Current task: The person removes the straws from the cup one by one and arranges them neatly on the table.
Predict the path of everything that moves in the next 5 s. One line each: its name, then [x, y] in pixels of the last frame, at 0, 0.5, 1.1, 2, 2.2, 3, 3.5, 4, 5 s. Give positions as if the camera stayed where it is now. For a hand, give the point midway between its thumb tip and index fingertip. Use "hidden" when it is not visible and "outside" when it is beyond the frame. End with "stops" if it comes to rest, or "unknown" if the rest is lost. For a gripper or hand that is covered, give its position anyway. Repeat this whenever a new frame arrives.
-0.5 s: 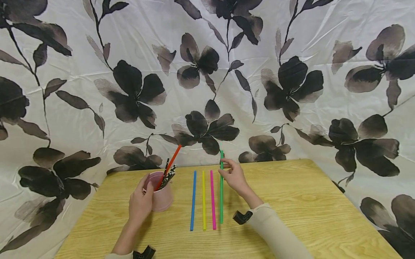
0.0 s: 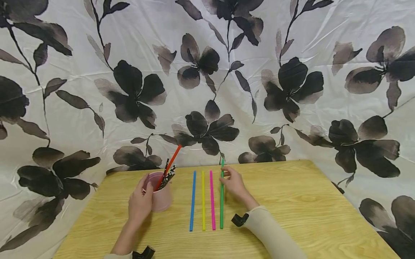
right hand: [214, 172] [212, 178] [212, 181] [211, 181] [211, 181] [212, 181] [200, 168] [174, 154] [169, 156]

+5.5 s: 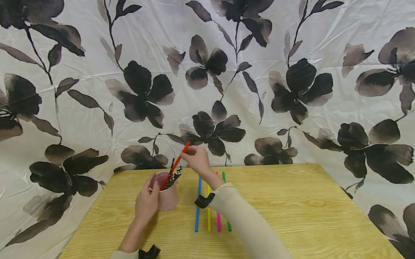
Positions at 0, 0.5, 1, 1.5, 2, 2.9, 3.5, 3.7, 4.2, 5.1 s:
orange-red straw: [176, 165] [207, 138] [226, 152] [232, 167] [237, 179] [236, 195] [235, 197] stops
right hand: [176, 152] [212, 117] [224, 126] [225, 143] [227, 157] [225, 174] [224, 178] [225, 178] [224, 181] [224, 182]

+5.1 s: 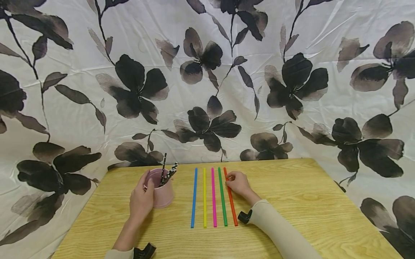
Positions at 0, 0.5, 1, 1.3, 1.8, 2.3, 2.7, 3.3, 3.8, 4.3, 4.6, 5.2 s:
black finely patterned straw: hidden hidden hidden hidden hidden hidden hidden hidden [168, 178] [169, 177] [174, 172] [209, 145]
right hand: [220, 178] [220, 178] [221, 178] [221, 178] [221, 176] [194, 174] [174, 174] [168, 173] [165, 176] [168, 174] [174, 166] [210, 134]

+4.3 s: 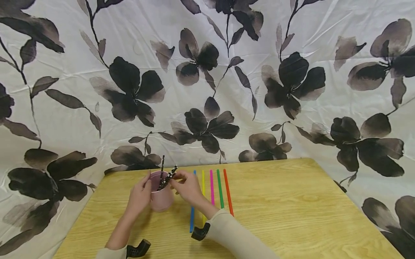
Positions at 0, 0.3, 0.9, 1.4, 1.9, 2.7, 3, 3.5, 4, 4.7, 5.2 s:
black finely patterned straw: [166, 181] [170, 175] [205, 145] [232, 154] [231, 159] [235, 180] [234, 184] [233, 188] [232, 190] stops
right hand: [165, 178] [171, 170] [207, 136] [227, 136] [227, 145] [227, 166] [226, 170] [224, 174] stops

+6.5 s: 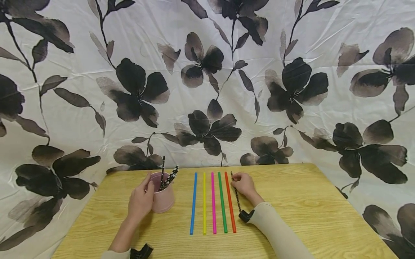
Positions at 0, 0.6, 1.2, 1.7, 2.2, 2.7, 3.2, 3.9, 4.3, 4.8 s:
black straw with white spots: hidden hidden hidden [168, 180] [168, 181] [180, 172] [214, 159] [237, 166] [239, 170] [245, 176]
right hand: [225, 178] [201, 166] [173, 175] [166, 179] [165, 179] [182, 166] [218, 145] [236, 151] [234, 157] [234, 165]

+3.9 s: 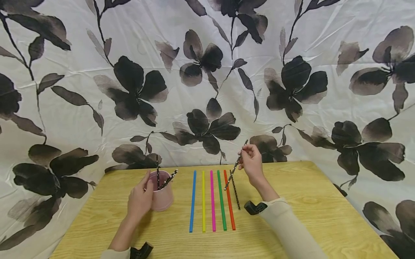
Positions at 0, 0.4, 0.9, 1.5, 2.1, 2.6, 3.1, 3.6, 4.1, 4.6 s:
black straw with white spots: [236, 165] [238, 169] [244, 175] [243, 185] [241, 188] stops
right hand: [235, 149] [233, 156] [233, 164] [233, 173] [230, 176] stops

